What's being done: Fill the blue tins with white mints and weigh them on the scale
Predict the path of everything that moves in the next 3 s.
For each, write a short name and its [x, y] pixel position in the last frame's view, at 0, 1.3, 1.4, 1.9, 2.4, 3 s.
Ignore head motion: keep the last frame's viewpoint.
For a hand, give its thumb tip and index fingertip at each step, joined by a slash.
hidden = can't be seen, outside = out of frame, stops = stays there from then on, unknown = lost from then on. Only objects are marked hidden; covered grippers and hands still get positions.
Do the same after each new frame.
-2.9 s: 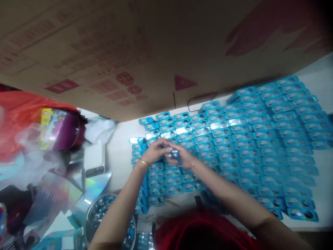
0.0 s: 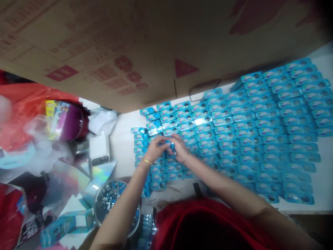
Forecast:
handful of small blue and silver discs: [171, 147] [174, 159] [172, 157] [170, 157] [172, 158] [173, 163]
small blue disc: hidden hidden hidden [161, 151] [159, 143] [160, 144]
left hand: [169, 144]/[169, 140] [173, 156]/[173, 157] [166, 152]/[165, 152] [162, 149]/[162, 150] [159, 145]/[159, 144] [167, 156]/[166, 151]
right hand: [169, 138]/[171, 136] [173, 143]/[172, 150] [172, 144]/[169, 150] [166, 147]/[166, 150] [169, 150]/[169, 152] [170, 155]/[171, 159]

